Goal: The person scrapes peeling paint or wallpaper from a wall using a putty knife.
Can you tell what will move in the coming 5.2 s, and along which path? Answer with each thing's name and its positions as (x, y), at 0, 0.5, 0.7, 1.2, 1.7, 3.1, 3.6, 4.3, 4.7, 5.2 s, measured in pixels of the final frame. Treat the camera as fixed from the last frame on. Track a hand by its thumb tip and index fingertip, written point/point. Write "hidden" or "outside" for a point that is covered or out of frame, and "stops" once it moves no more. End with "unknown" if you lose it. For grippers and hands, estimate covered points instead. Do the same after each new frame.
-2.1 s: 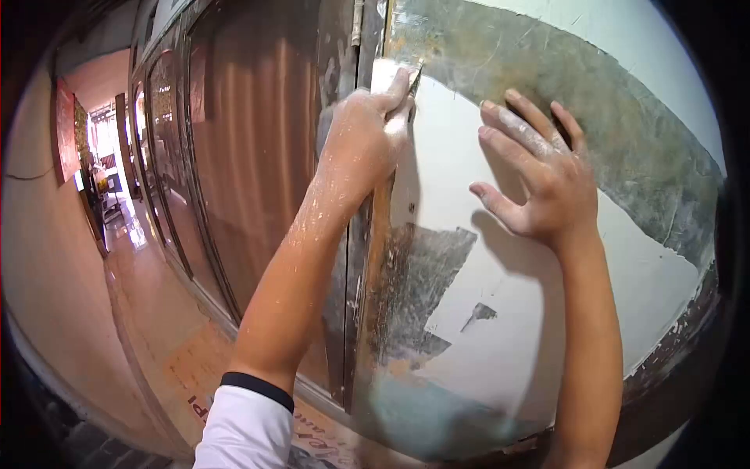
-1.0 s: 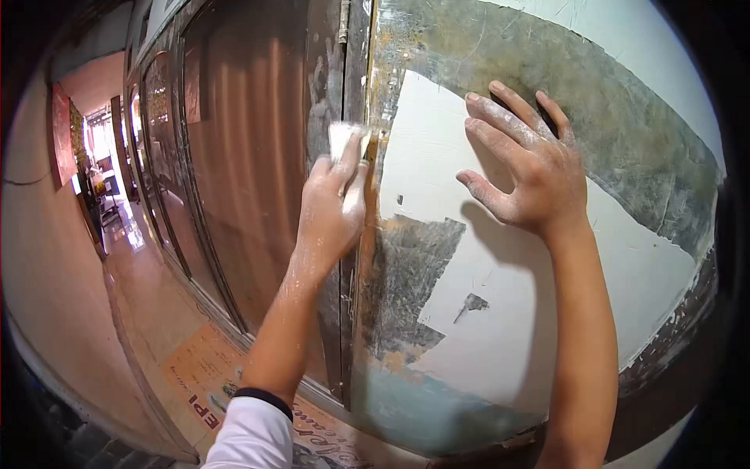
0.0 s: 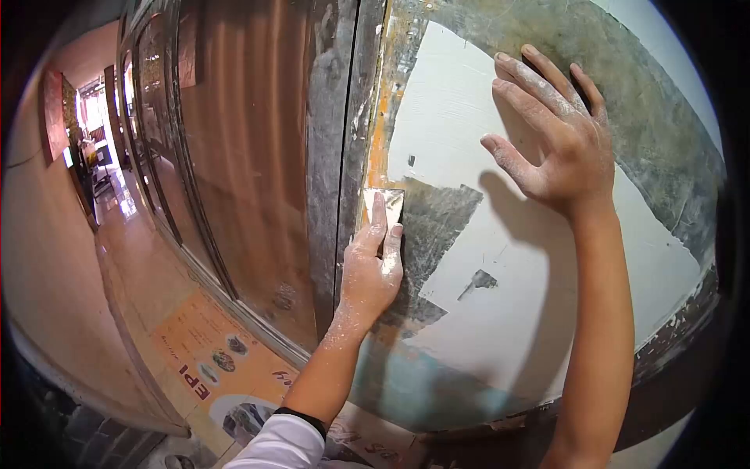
metal putty knife: (382, 215) (378, 208) (376, 205) (371, 204) (368, 183) (369, 152) (370, 144) (377, 116) (376, 117) (385, 97)
left hand: (393, 231)/(376, 197) (393, 222)/(372, 190) (393, 219)/(371, 188) (385, 214)/(365, 184) (380, 202)/(369, 164) (378, 174)/(373, 139) (378, 165)/(373, 129) (386, 137)/(382, 100) (386, 139)/(380, 102) (390, 122)/(384, 88)

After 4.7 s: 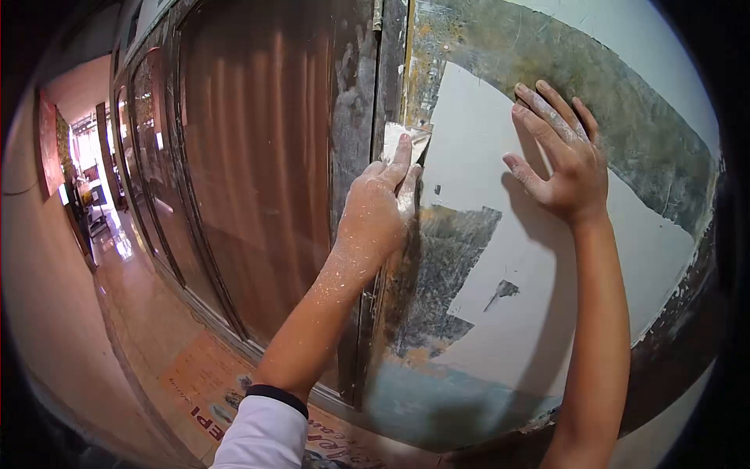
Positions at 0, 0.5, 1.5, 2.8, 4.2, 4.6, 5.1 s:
metal putty knife: (402, 151) (408, 133) (415, 111) (424, 79) (705, 213) (714, 185) hidden
left hand: (413, 171)/(404, 137) (415, 155)/(406, 123) (426, 129)/(414, 106) (438, 96)/(422, 73) (594, 215)/(569, 108) (565, 264)/(573, 125) (560, 261)/(571, 123)
right hand: (511, 153)/(517, 113) (511, 153)/(517, 113) (512, 152)/(521, 114) (514, 151)/(520, 114) (707, 235)/(710, 204) unknown

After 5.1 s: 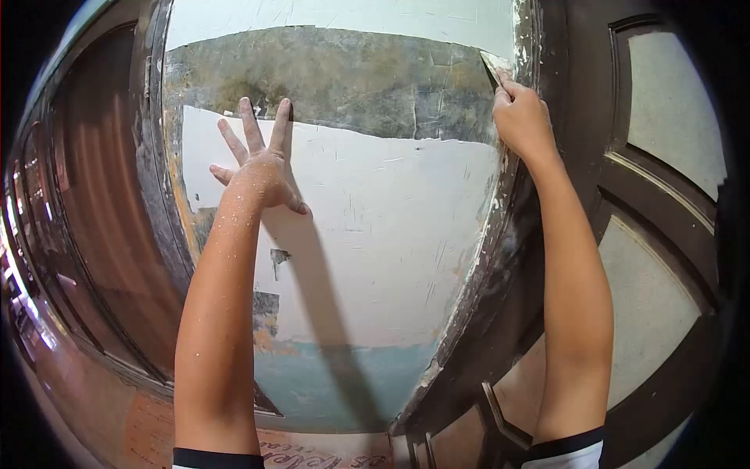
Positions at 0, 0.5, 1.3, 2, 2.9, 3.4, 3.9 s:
right hand: (503, 91)/(498, 74) (497, 87)/(491, 72) (495, 86)/(493, 85) (496, 66)/(497, 47) (500, 83)/(501, 66) (497, 90)/(502, 76) (496, 84)/(497, 68)

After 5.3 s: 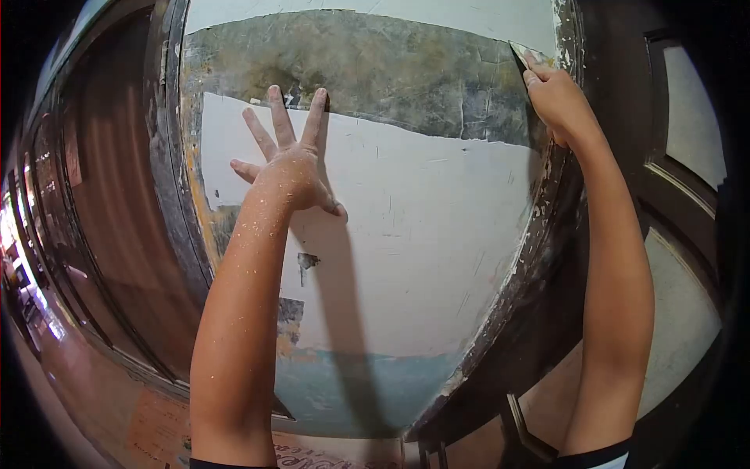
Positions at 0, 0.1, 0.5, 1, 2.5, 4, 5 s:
metal putty knife: (530, 62) (527, 61) (524, 59) (517, 60) (504, 53) (489, 49) (470, 47)
left hand: (338, 222)/(318, 96) (338, 221)/(318, 95) (340, 219)/(319, 95) (339, 220)/(319, 96) (338, 218)/(318, 95) (238, 196)/(235, 79) (242, 203)/(235, 79)
right hand: (529, 77)/(522, 80) (526, 75)/(519, 77) (520, 72)/(519, 56) (517, 75)/(515, 59) (505, 70)/(503, 55) (485, 63)/(487, 49) (466, 54)/(467, 42)

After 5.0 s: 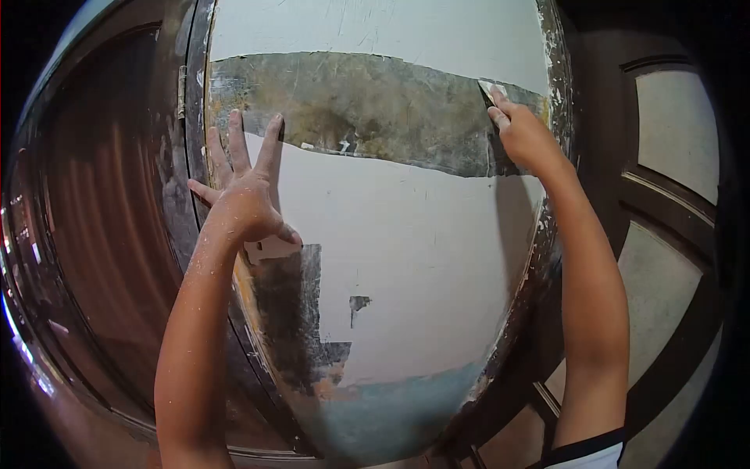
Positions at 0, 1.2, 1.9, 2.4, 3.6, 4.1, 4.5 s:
metal putty knife: (495, 98) (480, 95) (469, 90) (465, 88) (442, 82) (432, 81) (422, 77)
right hand: (495, 106)/(489, 92) (480, 106)/(478, 105) (469, 105)/(474, 94) (469, 105)/(472, 112) (444, 101)/(448, 92) (427, 96)/(434, 83) (420, 99)/(428, 78)

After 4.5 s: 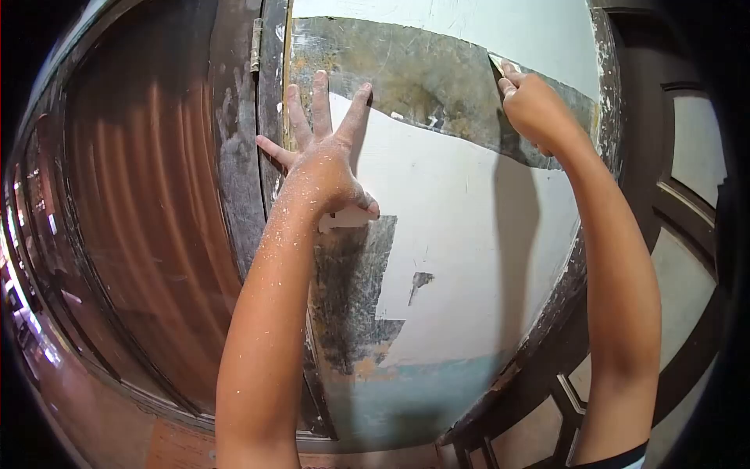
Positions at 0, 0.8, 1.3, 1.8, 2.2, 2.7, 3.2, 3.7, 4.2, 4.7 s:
metal putty knife: (505, 69) (508, 75) (517, 79) (499, 66) (485, 58) (466, 49) (448, 46) (425, 40) (413, 36) (387, 33)
right hand: (506, 89)/(507, 70) (507, 91)/(511, 75) (522, 91)/(521, 77) (500, 80)/(499, 68) (485, 73)/(484, 55) (469, 79)/(470, 58) (453, 76)/(448, 46) (431, 69)/(428, 41) (409, 71)/(415, 48) (384, 61)/(385, 60)

